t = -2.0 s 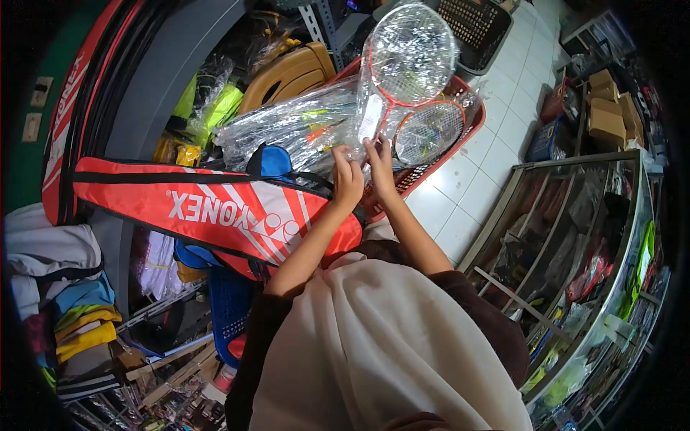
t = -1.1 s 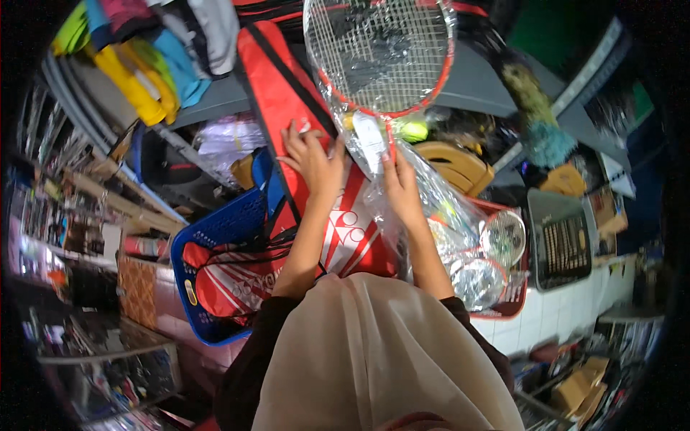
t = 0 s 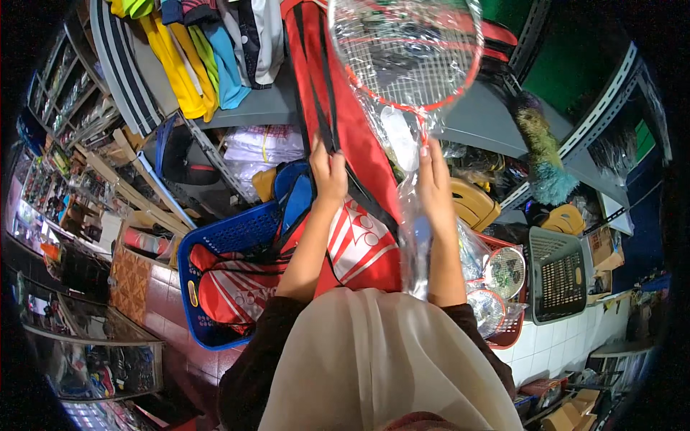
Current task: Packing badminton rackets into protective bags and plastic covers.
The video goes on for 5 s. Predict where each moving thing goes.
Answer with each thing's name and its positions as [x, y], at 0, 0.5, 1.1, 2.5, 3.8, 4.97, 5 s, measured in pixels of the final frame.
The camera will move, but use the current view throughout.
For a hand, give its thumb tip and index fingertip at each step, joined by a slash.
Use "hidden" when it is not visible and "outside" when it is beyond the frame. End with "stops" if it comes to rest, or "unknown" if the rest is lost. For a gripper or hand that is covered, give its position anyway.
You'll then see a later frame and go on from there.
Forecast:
red badminton racket in clear plastic wrap: [424, 129] [443, 141] [452, 146] [338, 135] [365, 142] stops
red Yonex racket bag: [347, 172] [353, 176] [377, 167] [358, 178] [347, 170] [355, 174] [354, 175]
left hand: [341, 151]/[340, 131] [310, 121]/[308, 104] [371, 153]/[374, 126] [326, 140]/[321, 130] [348, 45]/[336, 41] [347, 34]/[338, 34] [349, 32]/[338, 30]
right hand: [431, 152]/[429, 142] [455, 144]/[455, 143] [425, 157]/[440, 141] [342, 221]/[341, 199] outside outside outside

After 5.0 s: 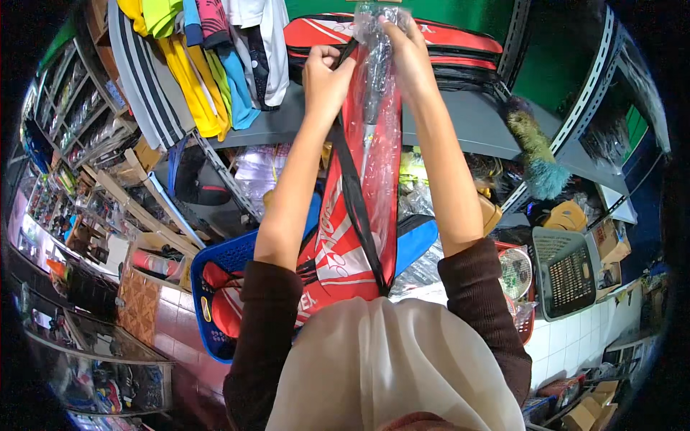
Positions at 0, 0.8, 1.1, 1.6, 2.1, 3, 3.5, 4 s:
red badminton racket in clear plastic wrap: [368, 156] [380, 143] [387, 124] [381, 88] [377, 66] hidden hidden hidden
red Yonex racket bag: [358, 189] [356, 191] [350, 182] [348, 172] [357, 159] [403, 121] [414, 138] [396, 149]
left hand: [346, 56]/[337, 55] [364, 36]/[356, 28] [371, 38]/[366, 35] [379, 32]/[377, 27] outside [362, 219]/[349, 171] [345, 266]/[343, 259] [379, 272]/[373, 259]
right hand: [395, 16]/[383, 13] [376, 37]/[374, 24] [388, 43]/[387, 33] [373, 38]/[389, 26] [367, 15]/outside outside outside outside

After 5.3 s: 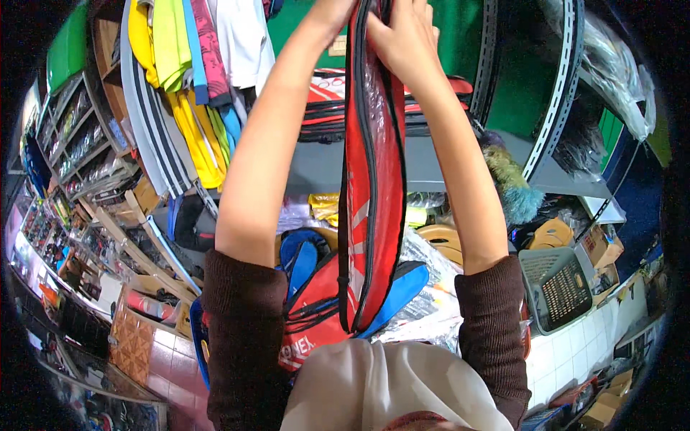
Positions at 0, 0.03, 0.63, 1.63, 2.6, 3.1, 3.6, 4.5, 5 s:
red Yonex racket bag: [372, 178] [370, 174] [382, 165] [386, 159] [366, 182] [360, 186] [348, 197] [358, 258] [354, 249]
right hand: [368, 11]/outside [371, 10]/outside [388, 7]/outside outside [393, 129]/[393, 122] [386, 167]/[385, 161] [366, 265]/[364, 259] [366, 278]/[365, 274] [356, 312]/[357, 308]

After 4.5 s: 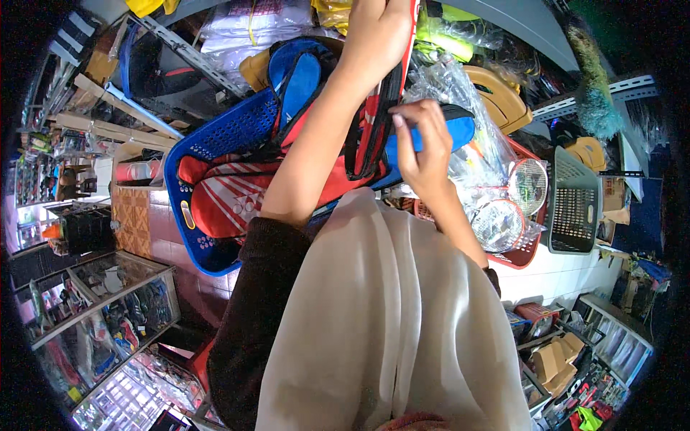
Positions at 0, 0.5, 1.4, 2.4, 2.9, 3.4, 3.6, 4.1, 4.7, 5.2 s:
red Yonex racket bag: [388, 86] [379, 70] [365, 57] [412, 88] [420, 54] [437, 47] [432, 17] hidden hidden hidden
left hand: outside outside [370, 146]/[354, 112] [306, 135]/[305, 120] [393, 184]/[404, 127] [337, 124]/[362, 88] [340, 92]/[368, 64] unknown
right hand: [395, 121]/[396, 114] [370, 166]/[372, 161] [377, 170]/[378, 158] [448, 123]/[440, 106] [449, 98]/[450, 82] [475, 97]/[526, 44] [464, 86]/[424, 40] unknown

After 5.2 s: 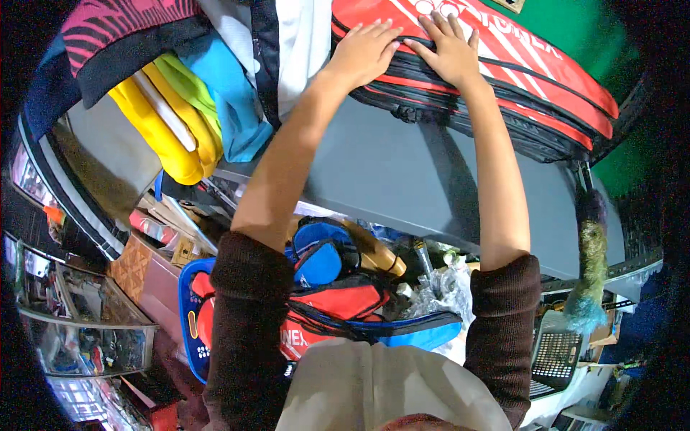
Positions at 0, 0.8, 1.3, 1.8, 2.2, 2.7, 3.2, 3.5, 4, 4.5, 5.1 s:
red Yonex racket bag: [480, 38] [521, 58] [525, 63] [513, 51] [510, 44] [503, 43] [593, 177] stops
red Yonex racket bag: [296, 337] [296, 337] [296, 337] [296, 337] [296, 337] [296, 337] [296, 337] [296, 337] [281, 337] [285, 338] [327, 357]
left hand: [395, 46]/[396, 27] [560, 102]/[567, 66] [555, 96]/[559, 66] [562, 83]/[558, 66] [555, 89]/[557, 70] [551, 86]/[552, 65] [513, 208]/[537, 177] [355, 305]/[353, 288] [350, 365]/[337, 339] [333, 346]/[329, 327] [356, 351]/[347, 346]
right hand: [407, 45]/[422, 14] [563, 82]/[575, 73] [562, 102]/[584, 89] [573, 90]/[595, 86] [574, 92]/[588, 85] [565, 92]/[575, 80] [523, 199]/[539, 169] [414, 307]/[415, 293] [337, 349]/[339, 339] [342, 358]/[345, 350] [350, 367]/[360, 350]

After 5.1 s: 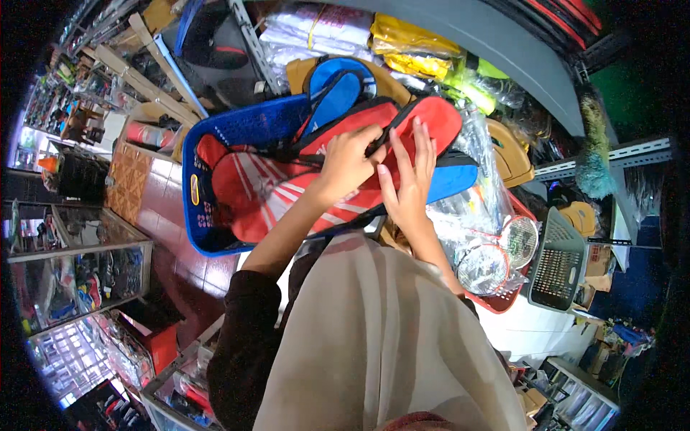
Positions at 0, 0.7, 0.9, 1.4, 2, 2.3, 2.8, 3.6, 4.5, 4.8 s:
red Yonex racket bag: [345, 183] [446, 48] [433, 43] [432, 39] [435, 47] [448, 58] [456, 51] [439, 49] [448, 53] [448, 53]

